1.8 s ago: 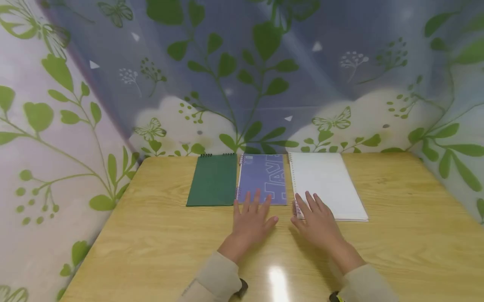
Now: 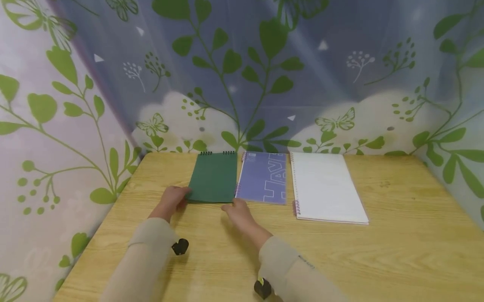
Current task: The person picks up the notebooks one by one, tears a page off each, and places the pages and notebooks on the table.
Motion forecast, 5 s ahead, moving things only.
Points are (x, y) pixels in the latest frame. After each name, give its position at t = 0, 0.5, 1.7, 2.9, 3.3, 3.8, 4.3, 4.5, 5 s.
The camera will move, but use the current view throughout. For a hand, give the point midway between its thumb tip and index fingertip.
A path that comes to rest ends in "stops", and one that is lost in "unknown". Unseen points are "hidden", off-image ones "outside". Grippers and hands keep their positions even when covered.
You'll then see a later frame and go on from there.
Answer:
green spiral notebook: (214, 177) (211, 176) (198, 232) (201, 227) (204, 207) (210, 201) stops
lined page with top holes: hidden hidden hidden (200, 232) (200, 232) (205, 226) (205, 226) (205, 225) (206, 221)
left hand: (191, 189) (193, 190) (173, 241) (172, 196) (184, 162) (199, 167) (200, 173) stops
right hand: (228, 200) (230, 199) (222, 235) (218, 220) (217, 255) (217, 249) (221, 246) (222, 249) (220, 242)

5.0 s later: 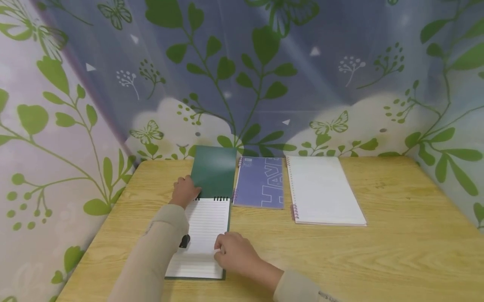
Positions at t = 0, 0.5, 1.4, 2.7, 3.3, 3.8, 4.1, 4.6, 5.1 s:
green spiral notebook: (208, 210) (206, 210) (206, 212) (203, 230) stops
lined page with top holes: (203, 229) (199, 235) (202, 228) (194, 208) (185, 206) (184, 210) (183, 212) (182, 212) (177, 212)
left hand: (196, 182) (199, 192) (199, 247) (184, 197) (168, 193) (166, 199) (164, 202) (164, 204) (160, 205)
right hand: (218, 249) (220, 251) (224, 242) (227, 200) stops

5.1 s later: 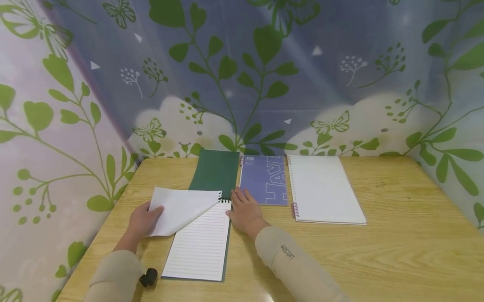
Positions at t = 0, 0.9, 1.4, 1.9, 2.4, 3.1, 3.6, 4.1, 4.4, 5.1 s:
lined page with top holes: (178, 209) (162, 209) (159, 210) (151, 209) (145, 210) (139, 188) (156, 200) (162, 225) (162, 225) (139, 224)
left hand: (162, 203) (143, 206) (141, 207) (135, 207) (124, 208) (116, 188) (141, 209) (156, 242) (160, 238) (173, 205)

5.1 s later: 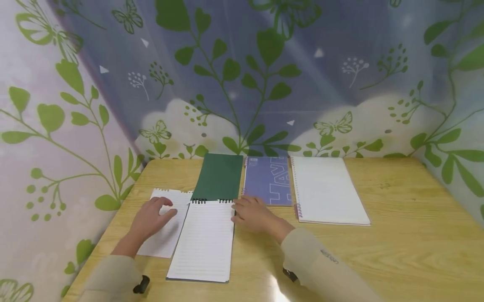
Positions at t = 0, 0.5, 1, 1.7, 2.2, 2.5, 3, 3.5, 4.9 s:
green spiral notebook: (210, 217) (211, 216) (211, 216) (210, 209) (212, 207) (210, 222) (209, 221) (209, 224) (204, 219)
left hand: (178, 205) (198, 189) (201, 187) (198, 180) (199, 181) (197, 190) (199, 195) (201, 198) (248, 188)
right hand: (232, 209) (226, 246) unknown

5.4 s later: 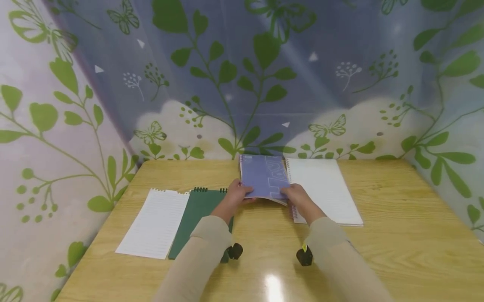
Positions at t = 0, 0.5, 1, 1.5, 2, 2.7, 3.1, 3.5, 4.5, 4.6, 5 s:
purple spiral notebook: (265, 178) (261, 203) (267, 229) (269, 231) (263, 230) (246, 228) (239, 229) stops
left hand: (250, 183) (243, 204) (243, 233) (246, 240) (243, 208) (213, 206) (192, 225) (191, 236) (237, 208) stops
right hand: (281, 189) (287, 197) (287, 223) (289, 226) (264, 201) (257, 200) (275, 199) (274, 201) (279, 200) stops

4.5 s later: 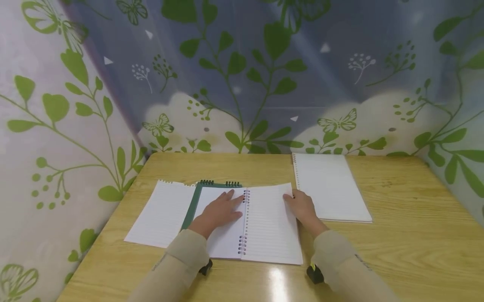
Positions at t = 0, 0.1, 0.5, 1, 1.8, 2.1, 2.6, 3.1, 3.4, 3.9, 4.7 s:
lined page with side holes: (272, 223) (272, 223) (272, 222) (267, 219) (272, 220) (273, 221) (276, 224) (275, 226) (277, 227) (280, 228) (282, 221)
right hand: (285, 195) (286, 197) (287, 197) (286, 204) (286, 203) (286, 224) (297, 237) (296, 238) (293, 233) (294, 232) (304, 227)

